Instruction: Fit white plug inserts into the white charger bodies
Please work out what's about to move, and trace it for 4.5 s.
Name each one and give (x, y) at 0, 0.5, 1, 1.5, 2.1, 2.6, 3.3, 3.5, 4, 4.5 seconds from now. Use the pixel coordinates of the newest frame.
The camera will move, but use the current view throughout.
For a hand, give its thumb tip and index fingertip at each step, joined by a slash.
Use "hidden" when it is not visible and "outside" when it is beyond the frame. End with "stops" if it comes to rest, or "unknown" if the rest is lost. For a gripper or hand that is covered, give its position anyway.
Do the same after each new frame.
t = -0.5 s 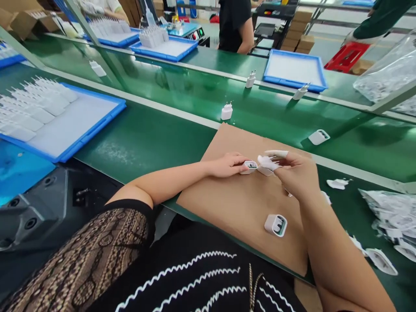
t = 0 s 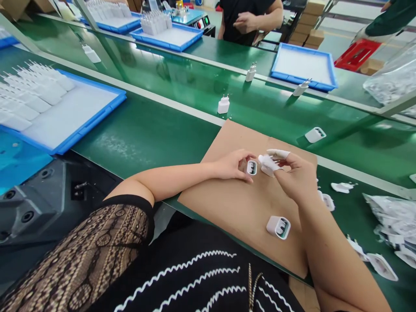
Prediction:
white charger body: (252, 167) (249, 168) (248, 170) (251, 128) (241, 113) (232, 100) stops
white charger body: (315, 134) (315, 134) (315, 134) (315, 134) (315, 134) (269, 114) (253, 178) (252, 178) (254, 179) (252, 176)
bunch of white plug inserts: (268, 163) (264, 169) (259, 171) (304, 183) (304, 181) (362, 190) (339, 186) (316, 173) (278, 171) (270, 176)
left hand: (252, 182)/(258, 157) (256, 178)/(255, 170) (254, 176)/(252, 168) (249, 135)/(248, 132) (255, 108)/(252, 93) (268, 121)/(268, 108) (259, 190)/(252, 176) (260, 189)/(257, 164) (253, 170)/(271, 160) (255, 187)/(254, 174)
right hand: (265, 163)/(267, 152) (265, 170)/(256, 160) (261, 173)/(254, 168) (289, 168)/(309, 154) (303, 177)/(304, 176) (381, 178)/(364, 182) (339, 181)/(329, 178) (308, 168)/(301, 161) (268, 174)/(268, 163) (269, 182)/(261, 169)

